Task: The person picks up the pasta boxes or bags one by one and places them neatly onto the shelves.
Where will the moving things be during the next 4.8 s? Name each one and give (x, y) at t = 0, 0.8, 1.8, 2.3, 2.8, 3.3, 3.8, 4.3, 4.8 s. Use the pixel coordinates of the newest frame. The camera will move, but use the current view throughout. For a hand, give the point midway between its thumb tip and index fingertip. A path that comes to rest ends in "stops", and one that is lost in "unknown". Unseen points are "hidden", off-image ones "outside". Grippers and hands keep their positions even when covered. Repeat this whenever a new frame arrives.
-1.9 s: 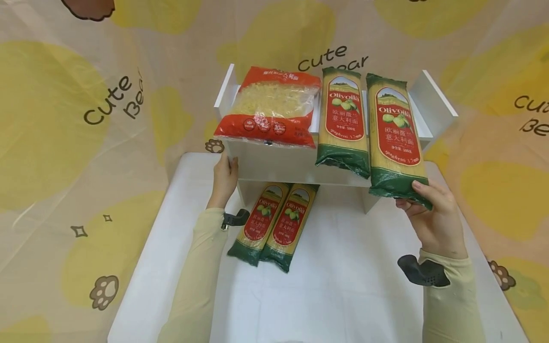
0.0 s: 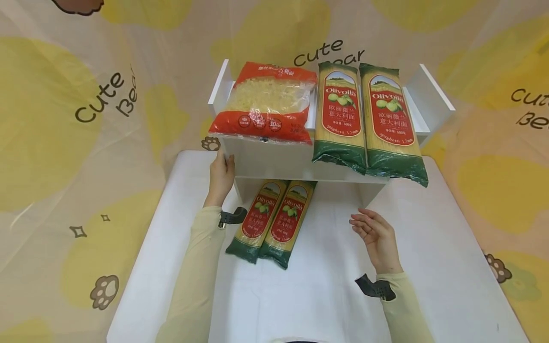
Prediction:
right hand: (359, 213) (314, 232) (296, 233) (292, 232) (286, 233) (285, 234) (287, 234) (284, 231) (287, 236)

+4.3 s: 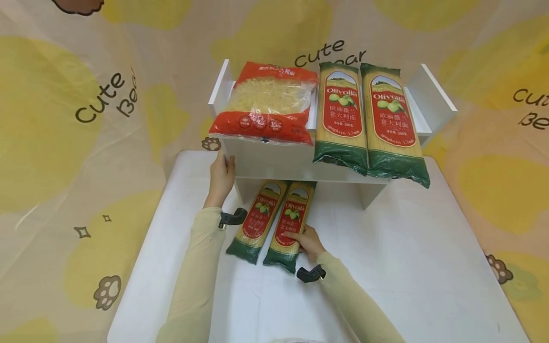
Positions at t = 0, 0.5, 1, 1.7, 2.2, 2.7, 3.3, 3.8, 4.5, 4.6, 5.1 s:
green and yellow spaghetti pack: (291, 223) (294, 226) (295, 232) (297, 241) (296, 247) (295, 252) (300, 235) (302, 214) (297, 191) (295, 188) (292, 181)
right hand: (285, 231) (288, 236) (291, 239) (293, 245) (292, 251) (291, 258) (296, 244) (299, 222) (296, 197) (295, 194) (293, 187)

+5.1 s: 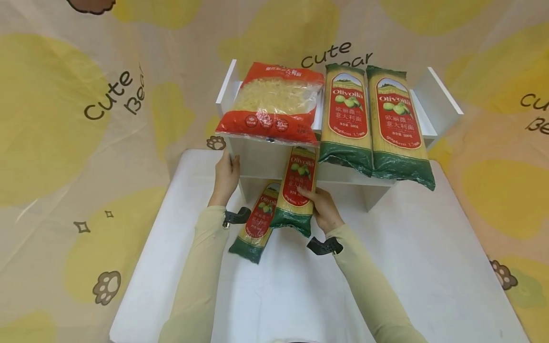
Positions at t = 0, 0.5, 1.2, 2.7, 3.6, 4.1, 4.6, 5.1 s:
right hand: (297, 187) (297, 205) (297, 195) (308, 219) (283, 231) (275, 230) (268, 228) (266, 229)

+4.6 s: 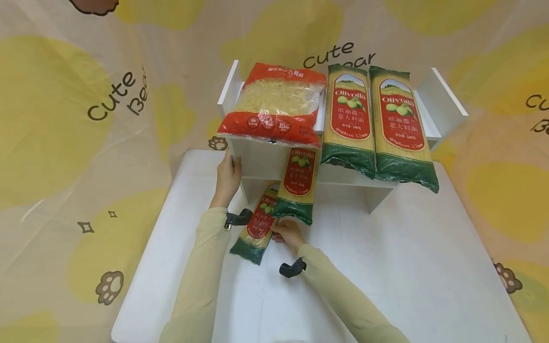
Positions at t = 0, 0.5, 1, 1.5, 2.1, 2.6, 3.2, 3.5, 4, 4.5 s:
green and yellow spaghetti pack: (261, 219) (261, 219) (266, 222) (277, 227) (282, 236) (297, 248) (319, 256) (324, 258) (341, 258) (355, 255)
right hand: (270, 229) (267, 229) (271, 229) (283, 231) (279, 236) (293, 250) (316, 259) (322, 261) (339, 262) (353, 261)

